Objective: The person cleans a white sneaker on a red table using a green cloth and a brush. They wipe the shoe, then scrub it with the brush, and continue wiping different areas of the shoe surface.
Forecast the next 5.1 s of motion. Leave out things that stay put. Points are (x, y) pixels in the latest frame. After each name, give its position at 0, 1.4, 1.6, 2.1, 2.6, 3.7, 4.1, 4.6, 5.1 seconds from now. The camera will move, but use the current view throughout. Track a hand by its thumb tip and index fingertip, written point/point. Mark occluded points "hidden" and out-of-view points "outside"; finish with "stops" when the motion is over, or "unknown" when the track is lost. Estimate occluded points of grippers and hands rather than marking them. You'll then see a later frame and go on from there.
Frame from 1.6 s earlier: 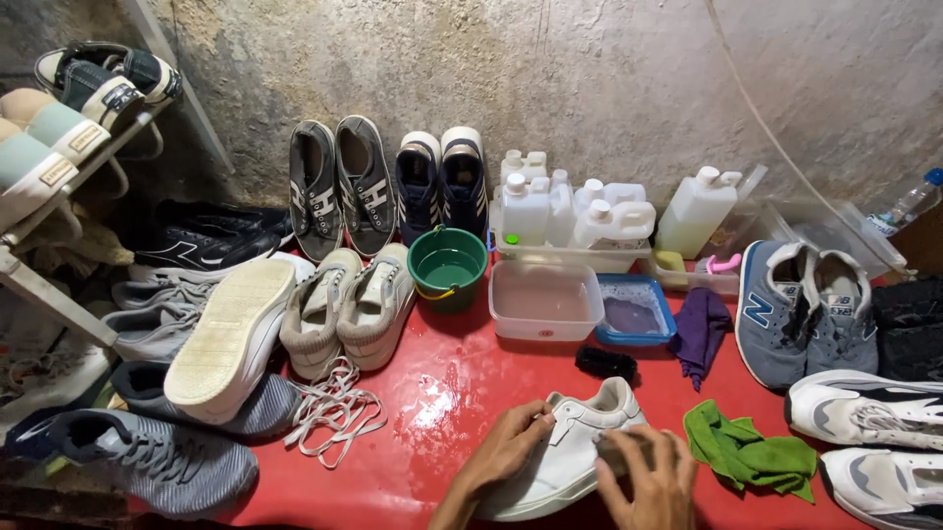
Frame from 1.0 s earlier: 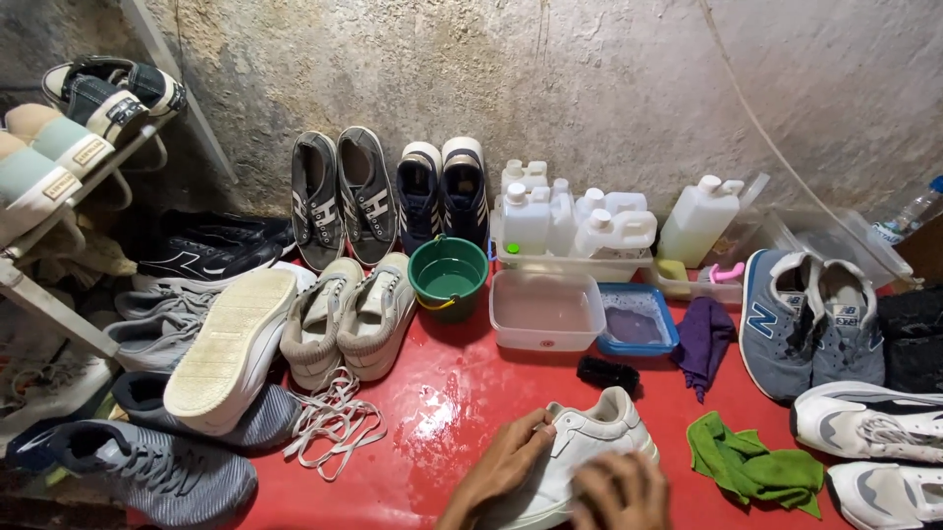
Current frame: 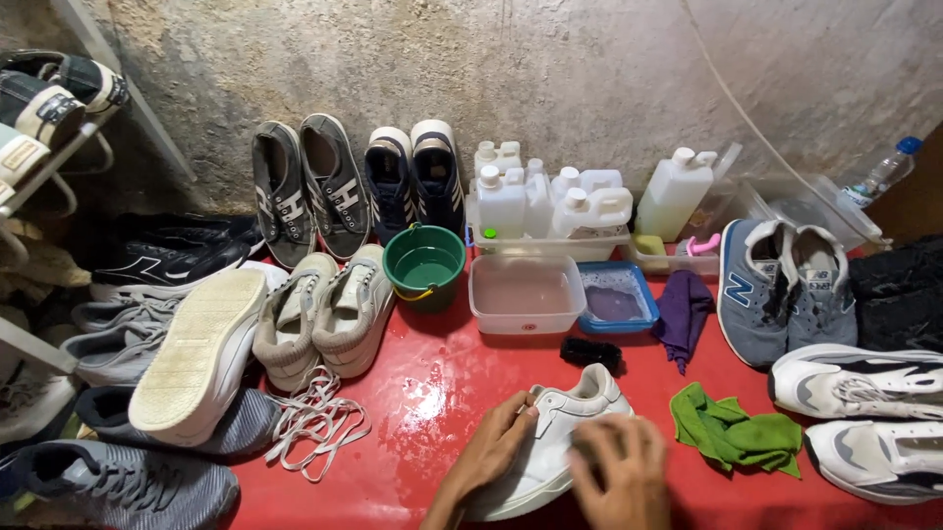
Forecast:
small wooden scrub brush: (592, 453) (567, 464) (560, 473) (553, 478) (569, 471) (590, 477) (601, 458) (568, 464) (559, 461)
right hand: (566, 461)/(573, 430) (551, 465)/(553, 438) (544, 473)/(548, 446) (530, 485)/(535, 461) (542, 481)/(549, 458) (561, 476)/(565, 452) (567, 457)/(574, 434) (542, 465)/(546, 439) (533, 469)/(540, 443)

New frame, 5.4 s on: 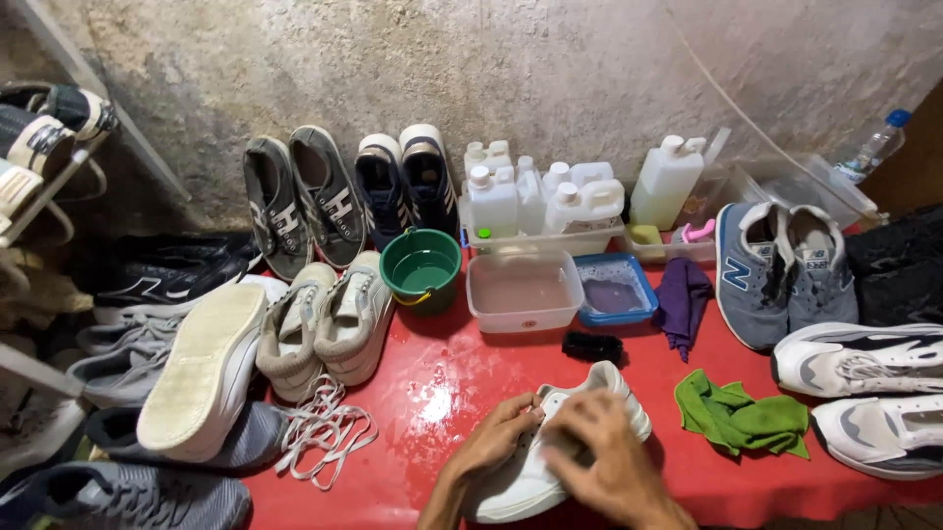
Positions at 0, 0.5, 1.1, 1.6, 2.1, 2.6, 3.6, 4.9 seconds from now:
small wooden scrub brush: (569, 445) (557, 461) (577, 437) (579, 439) (564, 459) (553, 476) (548, 492) (577, 473)
right hand: (539, 456)/(544, 435) (533, 469)/(540, 447) (541, 455)/(552, 429) (546, 457)/(555, 431) (540, 470)/(546, 443) (533, 483)/(535, 459) (528, 495)/(528, 475) (547, 492)/(549, 468)

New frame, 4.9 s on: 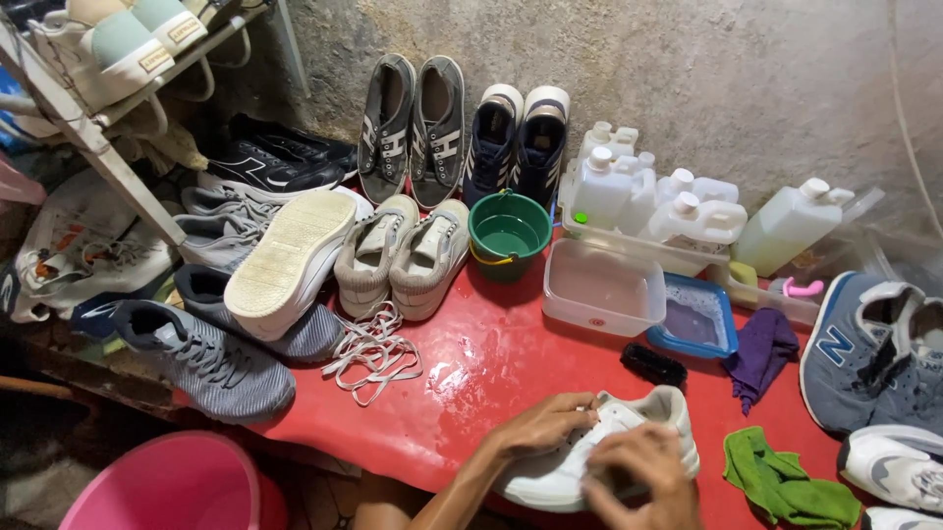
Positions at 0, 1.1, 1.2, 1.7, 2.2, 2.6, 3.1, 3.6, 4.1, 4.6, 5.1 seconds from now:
small wooden scrub brush: (616, 483) (645, 494) (636, 499) (645, 497) (682, 476) (620, 499) (601, 501) (681, 474) (670, 457) (656, 470) (608, 486)
right hand: (579, 490)/(589, 468) (607, 480)/(620, 467) (610, 482)/(621, 467) (622, 484)/(637, 467) (638, 466)/(653, 455) (600, 488)/(611, 473) (576, 496)/(586, 476) (632, 466)/(645, 458) (624, 460)/(636, 446) (610, 464)/(623, 448) (585, 479)/(591, 467)

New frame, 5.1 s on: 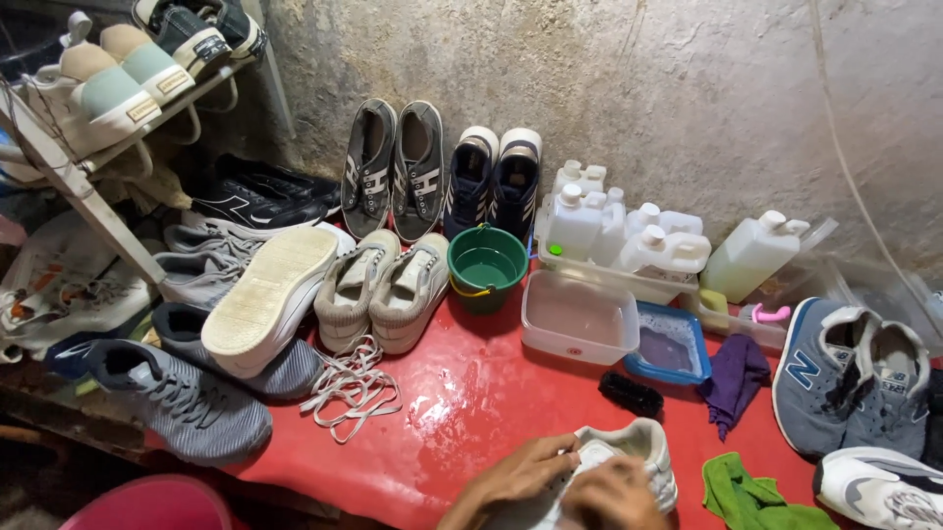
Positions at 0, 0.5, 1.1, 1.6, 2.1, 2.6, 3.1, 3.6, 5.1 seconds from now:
small wooden scrub brush: (588, 517) outside (594, 520) outside outside (603, 522) (616, 502) (617, 506) (582, 525)
right hand: (565, 510)/(571, 497) (552, 516)/(544, 504) (563, 512)/(574, 492) (553, 524)/(549, 507) (558, 523)/(561, 515) (570, 523)/(570, 512) (577, 506)/(580, 503) (583, 508)/(584, 494) (558, 520)/(561, 510)

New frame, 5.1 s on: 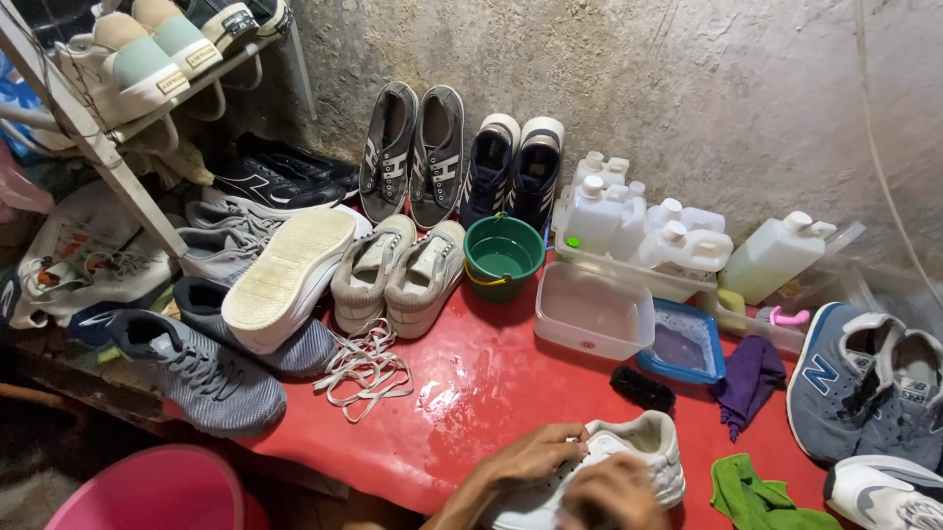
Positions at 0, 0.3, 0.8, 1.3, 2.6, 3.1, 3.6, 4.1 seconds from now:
small wooden scrub brush: (589, 512) (579, 518) (602, 509) (653, 506) (623, 511) (630, 513) (621, 517) (637, 518)
right hand: (566, 506)/(569, 498) (563, 507)/(565, 498) (576, 496)/(573, 488) (608, 496)/(613, 485) (602, 486)/(615, 473) (600, 495)/(611, 480) (600, 509)/(600, 497) (604, 501)/(614, 490)

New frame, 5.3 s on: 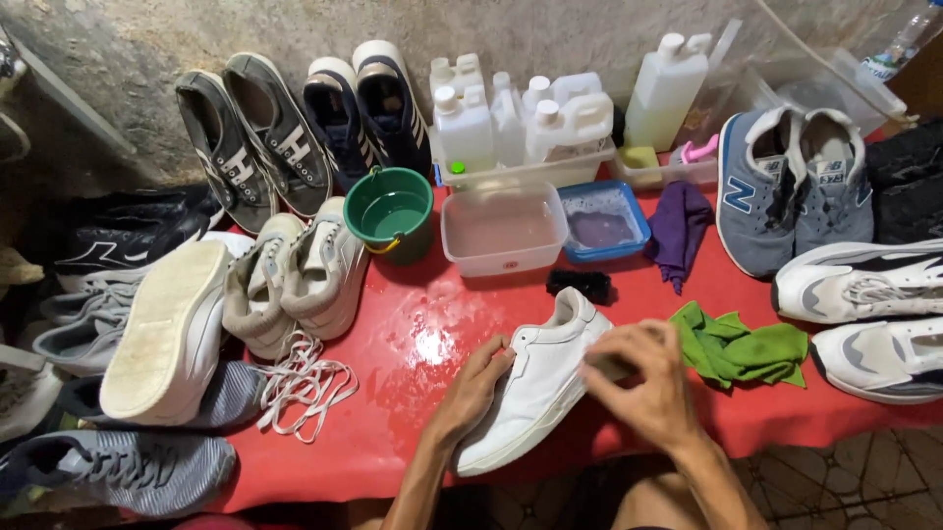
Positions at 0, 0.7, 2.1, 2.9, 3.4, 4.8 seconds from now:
white leather sneaker without laces: (536, 383) (541, 387) (539, 394) (516, 364) (518, 374) (518, 375)
small wooden scrub brush: (614, 368) (583, 403) (571, 425) (544, 429) (513, 463) (531, 464)
left hand: (512, 355)/(513, 371) (517, 358)/(520, 377) (524, 364)/(532, 376) (512, 365)/(514, 377) (519, 362)/(519, 375) (521, 362)/(521, 377)
right hand: (570, 389)/(576, 376) (559, 406)/(565, 392) (535, 432)/(543, 412) (522, 441)/(528, 413) (494, 471)/(499, 443) (510, 463)/(522, 438)

